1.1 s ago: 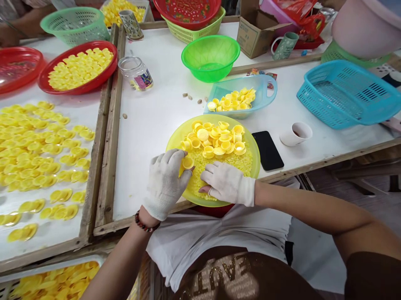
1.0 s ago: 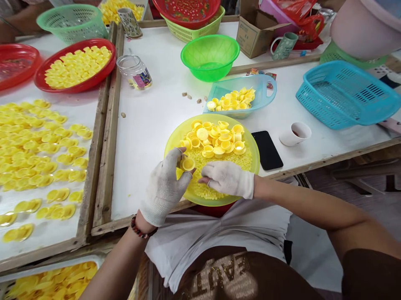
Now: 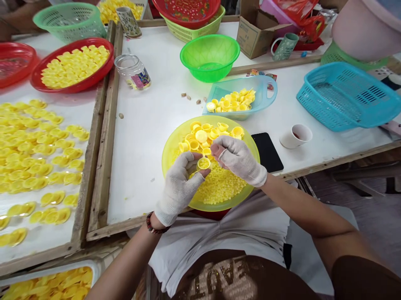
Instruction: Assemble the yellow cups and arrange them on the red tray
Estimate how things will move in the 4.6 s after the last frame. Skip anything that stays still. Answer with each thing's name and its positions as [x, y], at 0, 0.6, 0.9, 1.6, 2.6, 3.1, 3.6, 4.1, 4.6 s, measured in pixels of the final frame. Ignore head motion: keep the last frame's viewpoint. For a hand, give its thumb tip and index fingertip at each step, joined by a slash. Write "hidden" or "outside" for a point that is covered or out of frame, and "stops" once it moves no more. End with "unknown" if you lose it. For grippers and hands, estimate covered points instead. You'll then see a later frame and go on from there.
small yellow cup: [204, 164] [208, 169] [207, 166] [204, 165] [10, 225] hidden hidden hidden hidden
small yellow cup: hidden hidden hidden hidden hidden hidden hidden [190, 170] [204, 172]
left hand: [209, 170]/[201, 159] [208, 174]/[206, 157] [208, 173]/[204, 153] [206, 171]/[198, 154] [61, 198]/[50, 187] unknown
right hand: [209, 147]/[214, 154] [203, 152]/[205, 158] [212, 145]/[212, 152] [208, 165]/[212, 158] [219, 176]/[213, 172] [204, 184]/[204, 180] [197, 171]/[199, 174] [202, 139]/[211, 152] [210, 127]/[203, 142]

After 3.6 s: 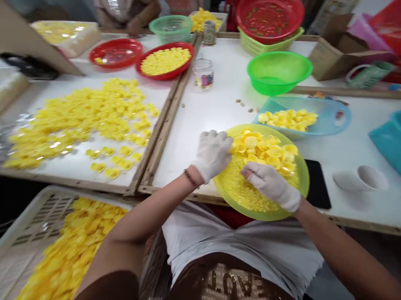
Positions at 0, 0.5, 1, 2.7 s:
small yellow cup: hidden [237, 166] [247, 173] hidden
left hand: [235, 148]/[233, 147] [246, 166]/[246, 160] [251, 177]/[247, 173] unknown
right hand: [245, 169]/[243, 173] [263, 142]/[264, 157] [282, 133]/[262, 145] [235, 185]/[240, 188]

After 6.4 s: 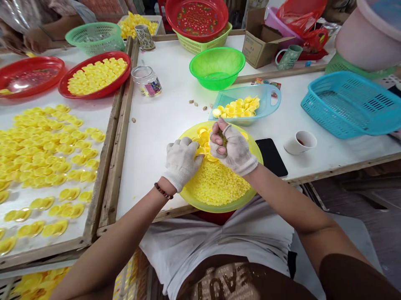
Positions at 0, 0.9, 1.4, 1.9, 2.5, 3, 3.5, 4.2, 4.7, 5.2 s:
small yellow cup: [200, 152] [202, 161] [205, 166] [207, 169] [162, 168] outside hidden hidden hidden hidden
left hand: [201, 155]/[197, 151] [204, 166]/[201, 160] [207, 171]/[203, 163] [207, 173]/[206, 165] [164, 172]/[160, 162] [4, 202]/outside [54, 165]/[45, 170] [197, 160]/[197, 161] [203, 165]/[200, 160] [205, 166]/[201, 161]
right hand: [221, 110]/[217, 131] [214, 137]/[218, 148] [216, 162]/[215, 162] [208, 171]/[214, 165] [219, 183]/[214, 179] [216, 184]/[210, 176] [203, 196]/[210, 193] [227, 144]/[227, 156] [208, 111]/[206, 128] [213, 116]/[211, 132]

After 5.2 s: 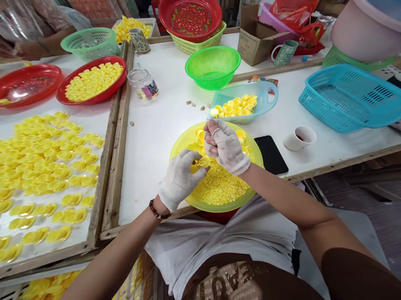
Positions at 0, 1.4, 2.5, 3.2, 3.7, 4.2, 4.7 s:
small yellow cup: [204, 163] [121, 175] hidden hidden hidden hidden hidden
small yellow cup: hidden hidden hidden hidden [202, 150] [210, 166] [206, 164]
left hand: [204, 166]/[200, 161] [128, 176]/[124, 168] [160, 152]/[165, 149] [188, 145]/[191, 142] [202, 148]/[198, 150] [214, 159]/[211, 164] [208, 162]/[206, 164]
right hand: [209, 116]/[209, 132] [216, 181]/[212, 178] [215, 153]/[217, 163] [216, 143]/[221, 156] [224, 130]/[223, 147] [227, 118]/[220, 139] [209, 164]/[212, 161]

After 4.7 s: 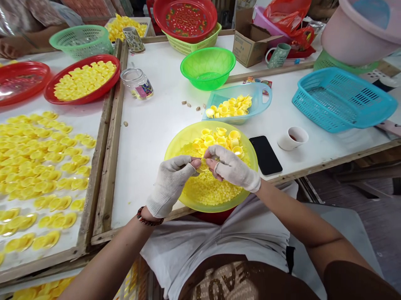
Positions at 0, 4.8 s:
left hand: [204, 162]/[202, 164] [46, 219]/[50, 219]

